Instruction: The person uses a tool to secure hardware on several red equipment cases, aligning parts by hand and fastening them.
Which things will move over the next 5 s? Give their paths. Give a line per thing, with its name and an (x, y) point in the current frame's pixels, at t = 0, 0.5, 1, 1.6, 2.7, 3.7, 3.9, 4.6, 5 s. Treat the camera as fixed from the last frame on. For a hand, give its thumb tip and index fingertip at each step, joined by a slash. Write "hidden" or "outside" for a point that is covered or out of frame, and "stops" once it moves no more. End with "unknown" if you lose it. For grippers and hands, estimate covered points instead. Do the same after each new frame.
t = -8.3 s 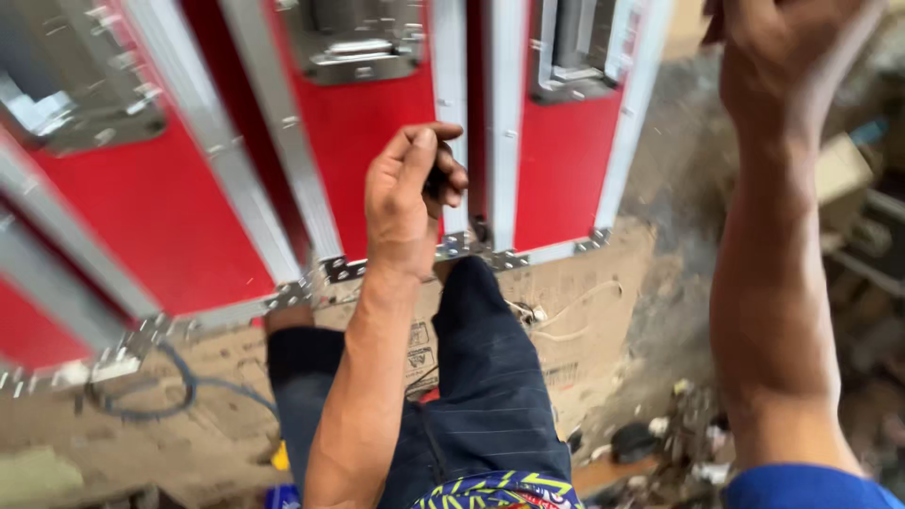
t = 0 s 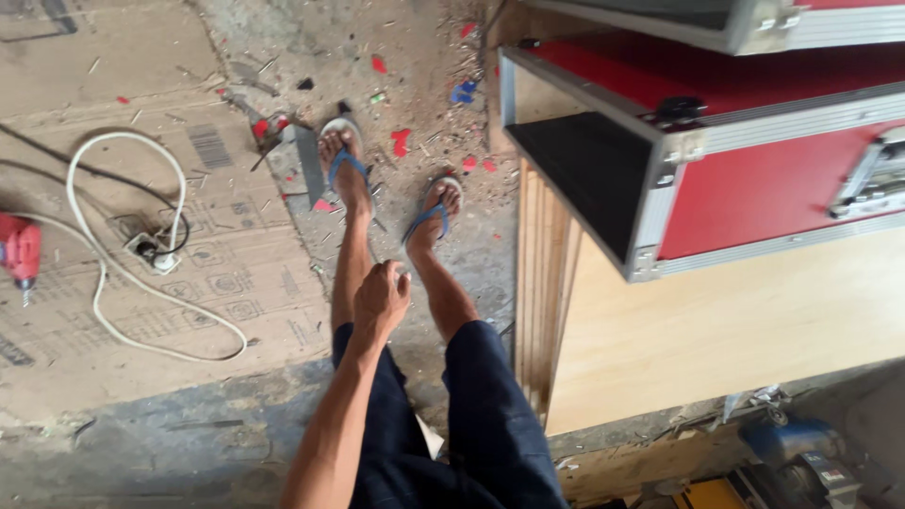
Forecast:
left hand: (410, 273)/(401, 264) (584, 175)/(556, 136) (605, 148)/(577, 116) (604, 159)/(586, 127) (601, 144)/(575, 111) (602, 139)/(584, 106) (602, 138)/(584, 106) (617, 133)/(598, 102) (619, 136)/(600, 103)

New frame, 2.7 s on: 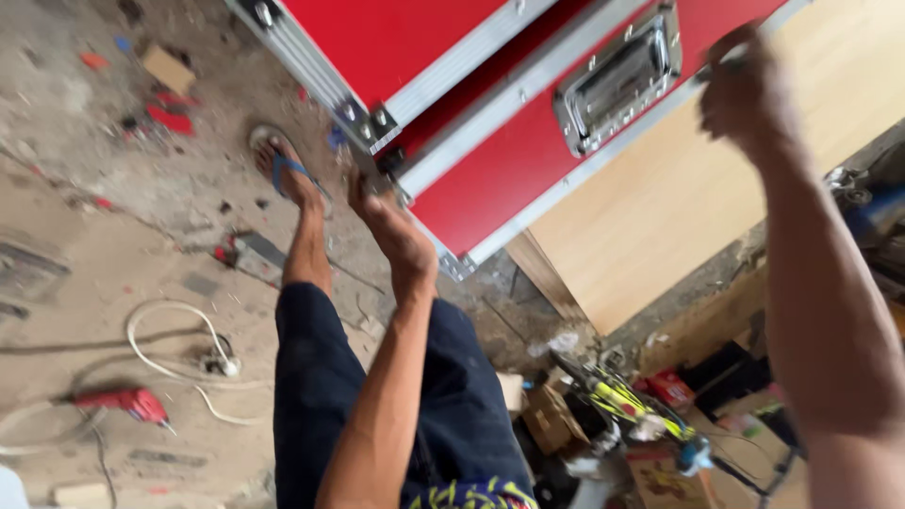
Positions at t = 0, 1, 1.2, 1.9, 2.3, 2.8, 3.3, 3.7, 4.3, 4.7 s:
green T-handle hex key: (727, 61) (684, 33) (692, 28) (724, 9) (727, 3) outside outside outside outside outside
right hand: (721, 44)/(723, 49) (701, 12)/(687, 10) unknown

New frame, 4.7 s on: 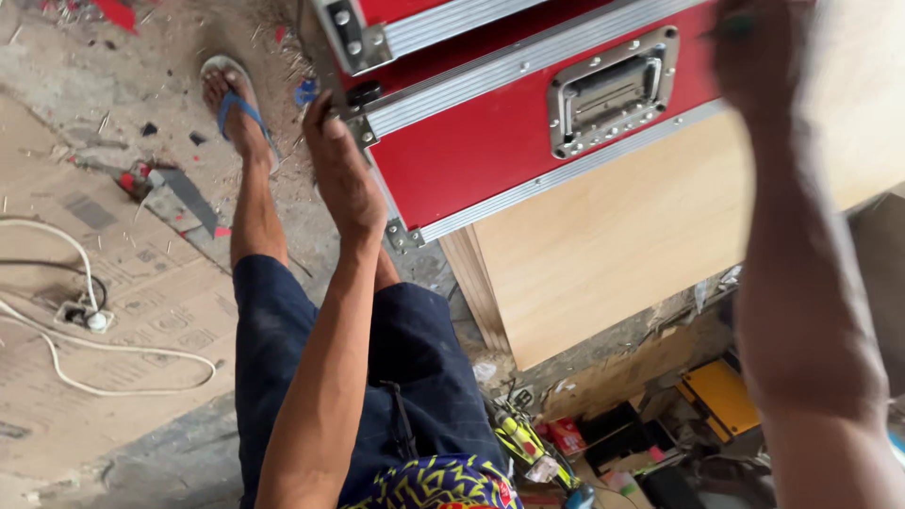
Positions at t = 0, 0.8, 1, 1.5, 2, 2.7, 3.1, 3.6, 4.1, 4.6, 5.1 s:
green T-handle hex key: (735, 23) (616, 92) (611, 95) (594, 95) (593, 106) (598, 107) (599, 102) (600, 96) (600, 90) (578, 95) (617, 160)
left hand: (329, 125)/(329, 90) (331, 131)/(328, 94) (332, 130)/(328, 94) (338, 133)/(332, 100) (346, 131)/(341, 101) (352, 128)/(345, 94) (348, 126)/(340, 96) (352, 124)/(343, 94) (344, 128)/(336, 94) (341, 130)/(335, 96) (334, 134)/(332, 101)
right hand: (724, 21)/(727, 17) (596, 94)/(603, 94) (591, 91)/(599, 94) (577, 99)/(585, 53) (602, 77)/outside (599, 79)/(626, 37) (565, 135)/(599, 112) (604, 110)/(551, 91) (570, 69)/(610, 89) (557, 70)/(587, 87) (595, 152)/(607, 140)

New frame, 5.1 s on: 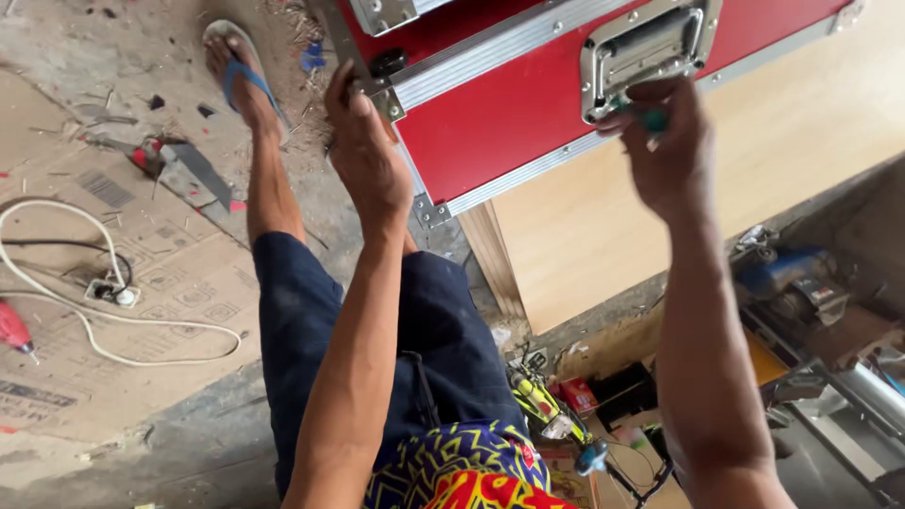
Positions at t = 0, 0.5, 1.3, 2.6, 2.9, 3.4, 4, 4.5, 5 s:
green T-handle hex key: (651, 120) (630, 143) (610, 141) (595, 163) (624, 130) (592, 141) (801, 31) (683, 96) (666, 96)
left hand: (355, 102)/(348, 66) (354, 101)/(346, 60) (347, 99)/(345, 65) (348, 96)/(347, 61) (347, 103)/(346, 68) (333, 110)/(335, 66) (333, 113)/(288, 76) (514, 108)/(563, 70) (503, 119)/(550, 87)
right hand: (627, 113)/(640, 99) (605, 130)/(613, 131) (622, 164)/(610, 131) (613, 142)/(604, 102) (608, 110)/(679, 37) (570, 145)/(596, 121) (779, 30)/(759, 31) (670, 75)/(676, 93) (659, 89)/(665, 105)

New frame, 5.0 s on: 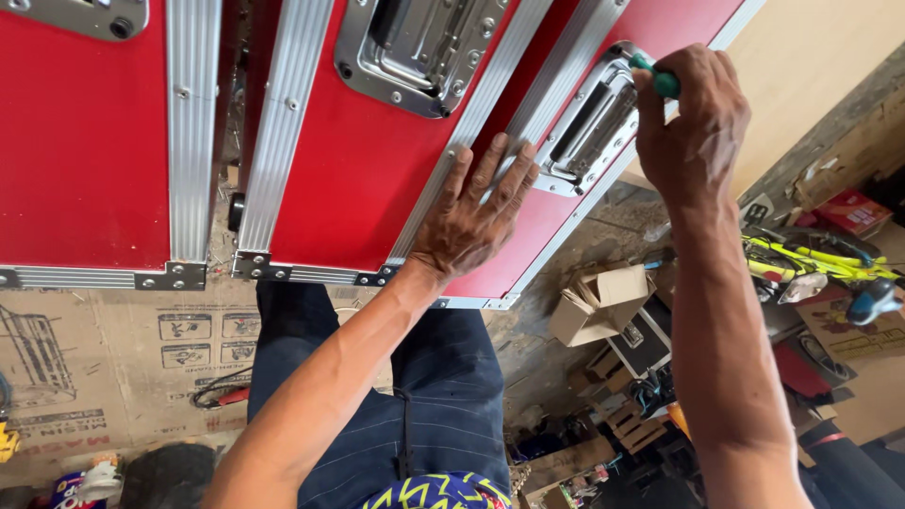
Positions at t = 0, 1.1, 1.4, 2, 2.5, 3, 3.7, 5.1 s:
green T-handle hex key: (660, 81) (705, 6) outside outside outside outside outside outside
left hand: (514, 201)/(534, 161) (527, 195)/(550, 156) (433, 96)/(426, 34) (444, 82)/(424, 15) (471, 79)/(438, 10) (507, 94)/outside (512, 89)/outside (521, 90)/outside
right hand: (648, 78)/(664, 91) outside/(696, 13) outside outside outside outside outside outside

